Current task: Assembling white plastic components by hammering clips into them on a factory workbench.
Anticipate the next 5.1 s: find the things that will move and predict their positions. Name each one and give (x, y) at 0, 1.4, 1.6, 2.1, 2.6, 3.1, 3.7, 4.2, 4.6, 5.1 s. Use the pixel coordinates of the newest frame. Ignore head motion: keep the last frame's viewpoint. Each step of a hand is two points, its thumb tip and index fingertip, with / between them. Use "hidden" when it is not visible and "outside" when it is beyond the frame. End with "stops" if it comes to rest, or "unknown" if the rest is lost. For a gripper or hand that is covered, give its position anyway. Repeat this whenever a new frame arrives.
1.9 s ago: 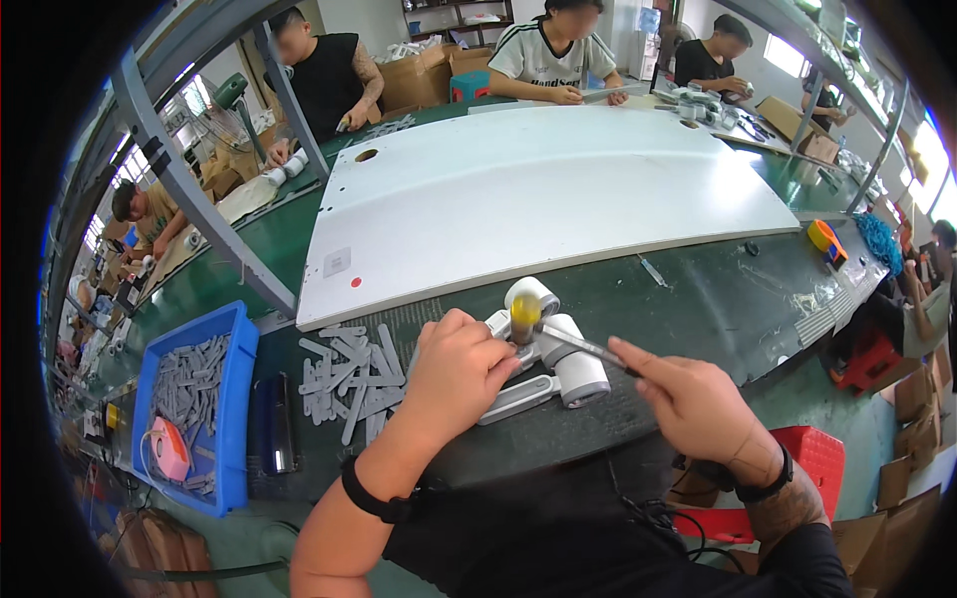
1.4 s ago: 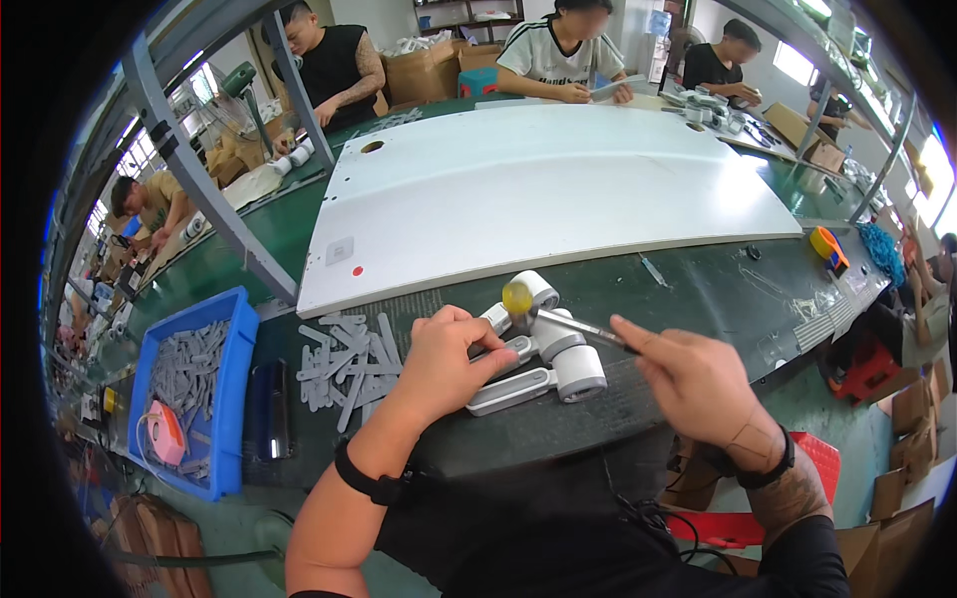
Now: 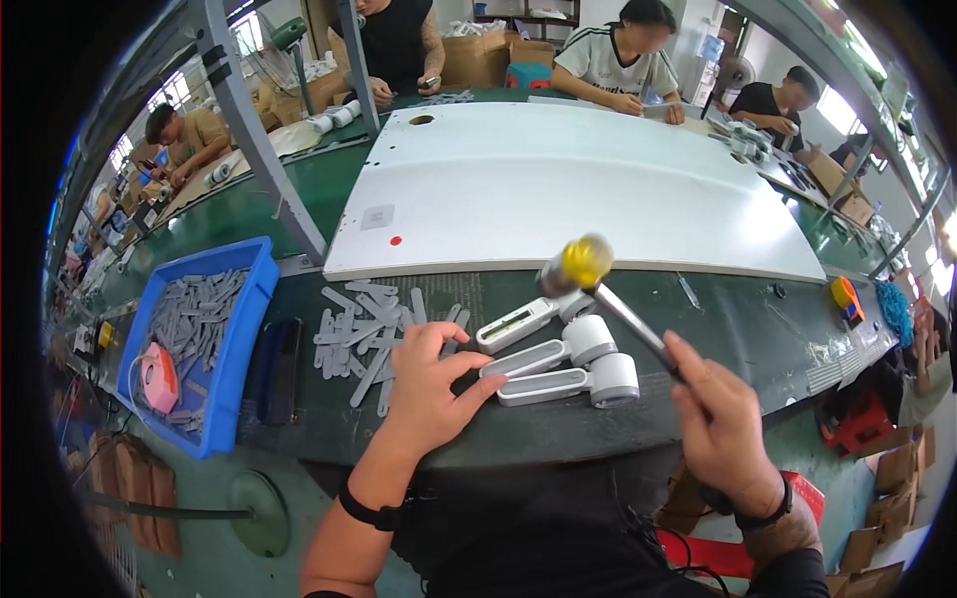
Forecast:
yellow-tipped mallet: (625, 314) (559, 363) (565, 379) (682, 357) (685, 361) (676, 361) (600, 315) (594, 310) (601, 297) (633, 267)
gray plastic strip clip: hidden hidden hidden (454, 309) (483, 281) (527, 305) (530, 323) (527, 322) stops
left hand: (500, 385)/(486, 365) (520, 413)/(490, 373) (499, 394)/(480, 358) (448, 320)/(433, 319) (476, 297)/(471, 288) (523, 308)/(518, 299) (532, 324)/(522, 318) (536, 326)/(520, 323) (542, 326)/(520, 321) (509, 346)/(489, 329)
right hand: (673, 392)/(662, 338) (625, 419)/(600, 378) (634, 425)/(612, 384) (700, 415)/(704, 376) (697, 418)/(701, 379) (694, 420)/(695, 382) (654, 357)/(639, 314) (652, 357)/(629, 312) (656, 355)/(637, 309) (676, 344)/(667, 290)

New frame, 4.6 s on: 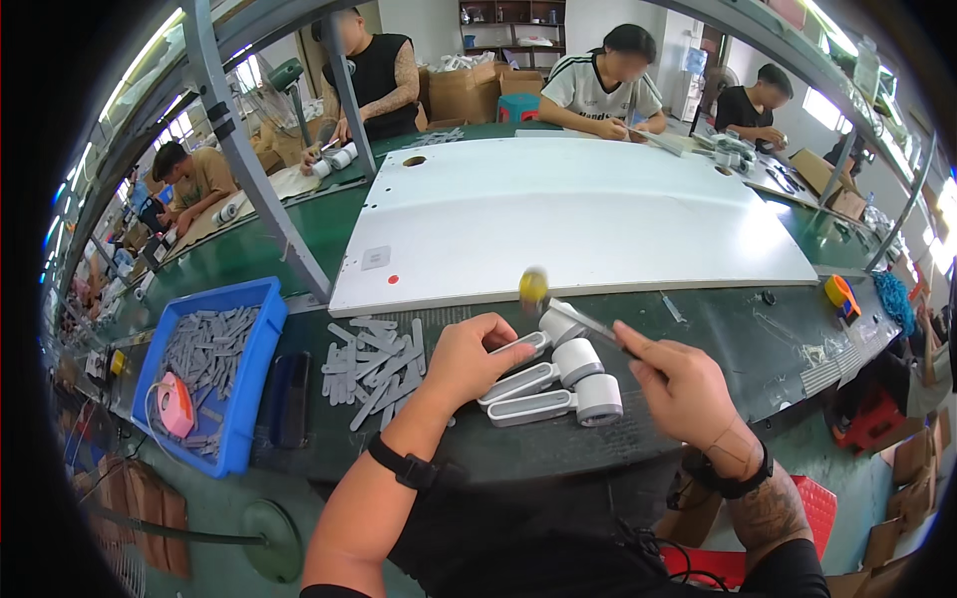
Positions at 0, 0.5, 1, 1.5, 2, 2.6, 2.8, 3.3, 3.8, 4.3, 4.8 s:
yellow-tipped mallet: (583, 320) (608, 290) (560, 339) (569, 329) (532, 337) (684, 327) (716, 327) (722, 329) (696, 347) stops
bunch of three white handheld fans: (549, 371) (549, 371) (549, 371) (549, 371) (549, 371) (546, 375) (553, 368) (628, 215) (693, 172) stops
left hand: (532, 351)/(512, 347) (502, 371)/(483, 356) (500, 372)/(485, 356) (502, 373)/(487, 356) (503, 370)/(484, 351) (529, 414)/(512, 363) (537, 421)/(522, 366) (599, 238)/(561, 202) (427, 326)/(434, 288) (370, 407)/(355, 385) (385, 407)/(375, 397)
right hand: (639, 372)/(617, 329) (654, 360)/(641, 309) (625, 380)/(601, 337) (624, 381)/(599, 341) (604, 375)/(570, 341) (713, 379)/(707, 342) (739, 375)/(740, 342) (738, 375)/(746, 341) (726, 381)/(732, 367) stops

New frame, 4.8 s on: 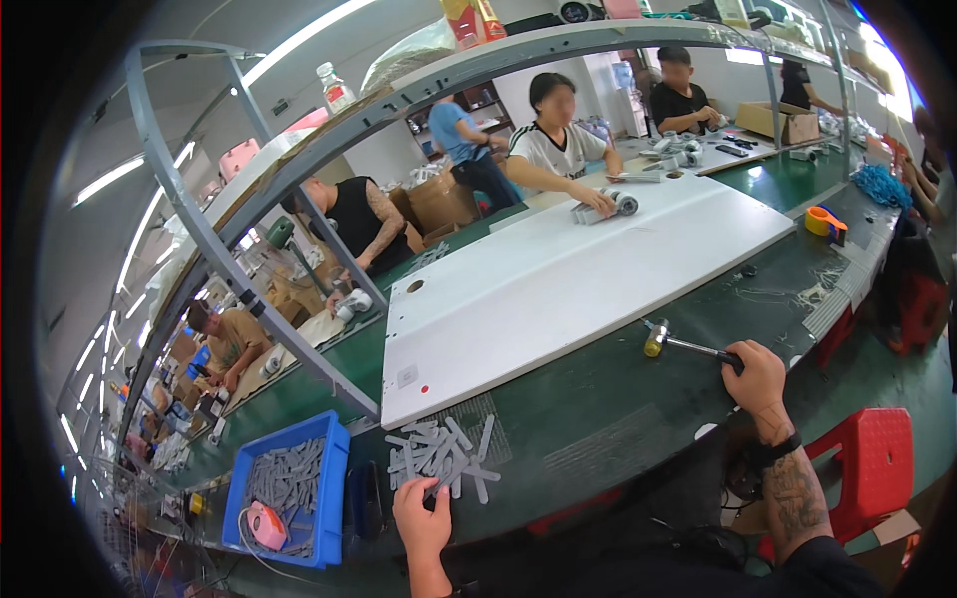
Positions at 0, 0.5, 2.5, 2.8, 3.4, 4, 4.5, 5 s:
yellow-tipped mallet: (691, 347) (689, 347) (697, 336) (654, 384) (649, 356) (644, 360) (628, 372) (630, 373)
left hand: (444, 492)/(435, 486) (447, 493)/(438, 491) (451, 486)/(439, 485) (444, 493)/(439, 502) (444, 483)/(444, 500) (445, 473)/(446, 486) (455, 495)/(421, 486) (478, 501)/(434, 473)
right hand: (728, 363)/(730, 355) (730, 364)/(732, 354) (725, 357)/(726, 346) (690, 386)/(687, 373) (694, 365)/(694, 355) (689, 369)/(692, 362) (669, 382)/(676, 372) (669, 383)/(676, 373)

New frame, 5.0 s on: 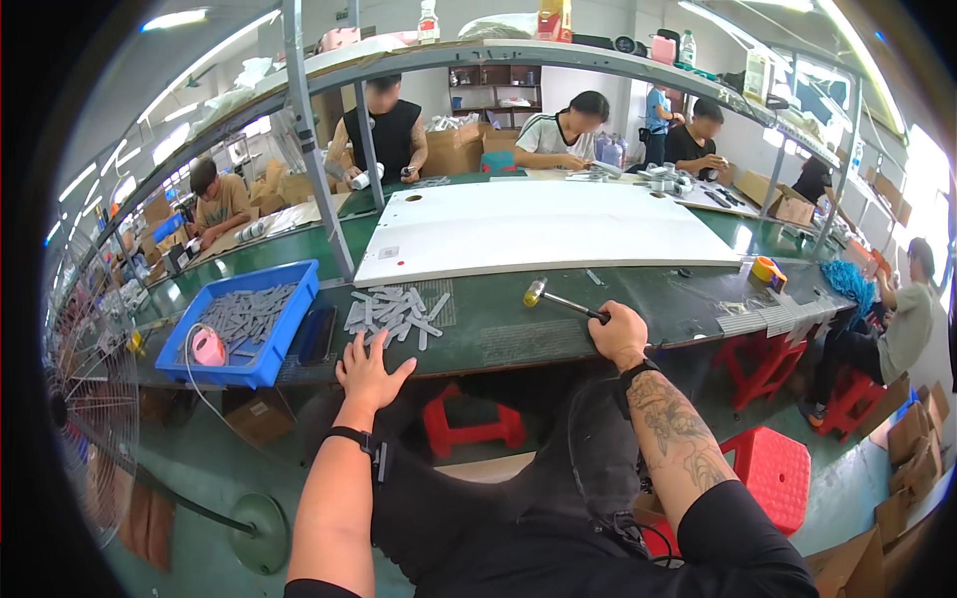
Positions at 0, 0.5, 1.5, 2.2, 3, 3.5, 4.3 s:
left hand: (411, 366)/(382, 333) (404, 365)/(378, 335) (395, 354)/(358, 322) (432, 352)/(402, 316) (438, 359)/(406, 322) (436, 372)/(414, 334) (440, 394)/(408, 348)

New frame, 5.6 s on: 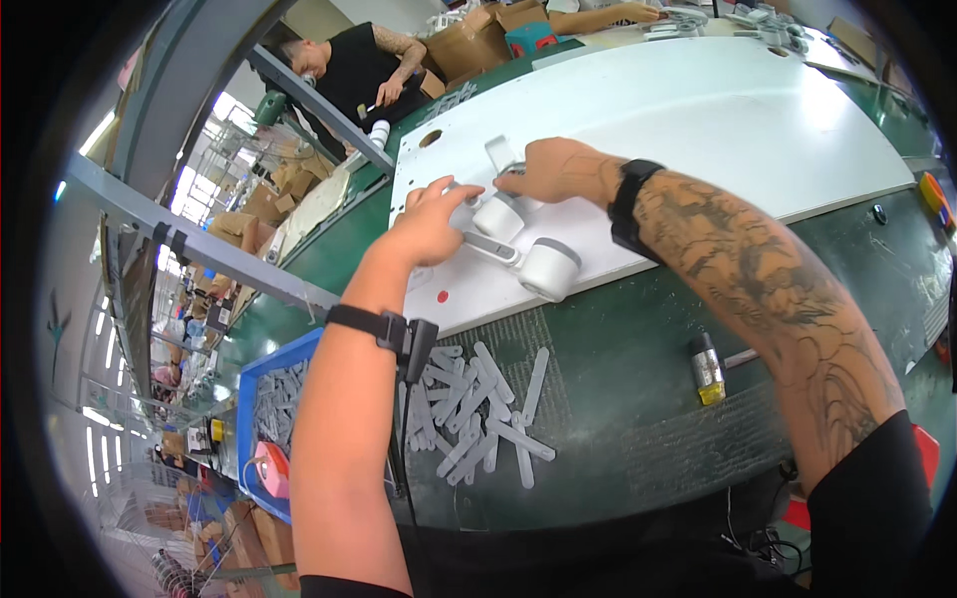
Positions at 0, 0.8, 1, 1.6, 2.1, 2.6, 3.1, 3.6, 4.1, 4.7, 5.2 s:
yellow-tipped mallet: (739, 359) (739, 359) (739, 359) (739, 359) (739, 359) (739, 359) (739, 359) (739, 359) (765, 359) (796, 306) (839, 308)
white handheld fan: (523, 260) (599, 316) (646, 340) (646, 358) (671, 400) (670, 406) (676, 415) (666, 395) (671, 364) (682, 373) (744, 441)
white handheld fan: (487, 214) (555, 266) (604, 297) (618, 325) (648, 356) (641, 366) (642, 373) (637, 359) (637, 338) (663, 342) (724, 412)
white handheld fan: (510, 166) (536, 183) (559, 206) (635, 261) (641, 288) (624, 314) (690, 285) (633, 291) (626, 290) (641, 299) (684, 373)
left hand: (452, 237)/(480, 190) (555, 340)/(546, 240) (583, 349)/(574, 266) (607, 390)/(585, 326) (621, 411)/(615, 353) (623, 418)/(618, 363) (618, 403)/(621, 367) (611, 393)/(611, 354) (628, 395)/(606, 335) (661, 397)/(634, 327) (667, 383)/(729, 423)
right hand: (502, 181)/(538, 174) (535, 209)/(543, 174) (579, 226)/(566, 186) (684, 271)/(648, 223) (687, 280)/(656, 240) (672, 291)/(651, 251) (778, 298)/(754, 181) (660, 243)/(652, 240) (771, 341)/(774, 309) (839, 328)/(849, 315) (762, 465)/(791, 358)

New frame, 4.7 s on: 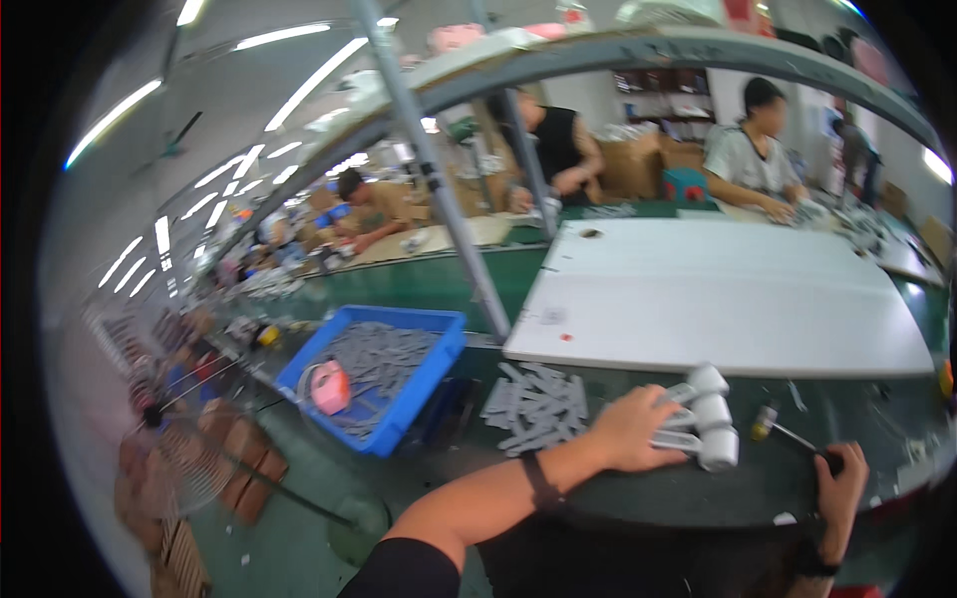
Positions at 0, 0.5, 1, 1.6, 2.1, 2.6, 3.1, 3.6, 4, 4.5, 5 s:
yellow-tipped mallet: (792, 437) (819, 427) (819, 427) (819, 427) (819, 427) (819, 427) (819, 427) (819, 427) (812, 422) (776, 448) (745, 444)
white handheld fan: (698, 446) (729, 498) (701, 491) (675, 489) (683, 479) (681, 472) (687, 450) (699, 444) stops
white handheld fan: (694, 417) (721, 469) (704, 458) (676, 440) (686, 434) (692, 438) (698, 422) (693, 413) stops
white handheld fan: (689, 389) (701, 439) (684, 436) (681, 406) (680, 402) (689, 409) (690, 394) (684, 388) stops
gray plastic strip clip: hidden hidden hidden hidden hidden hidden hidden (577, 400) (604, 414) (681, 438) (681, 441)
left hand: (677, 461)/(677, 407) (688, 439)/(720, 488) (685, 444)/(676, 454) (651, 408)/(656, 403) (653, 390)/(653, 391) (661, 413)/(653, 395) (669, 466)/(678, 410) (579, 399)/(586, 390) (596, 421)/(602, 417) (675, 437)/(686, 430) (672, 446)/(683, 434)
right hand: (822, 463)/(833, 455) (738, 500)/(771, 424) (704, 482)/(708, 438) (675, 473)/(692, 433) (679, 465)/(703, 428) (688, 454)/(722, 414) (696, 466)/(711, 408) (827, 463)/(847, 425) (837, 457)/(849, 457) (793, 506)/(798, 520) (773, 507)/(773, 476)

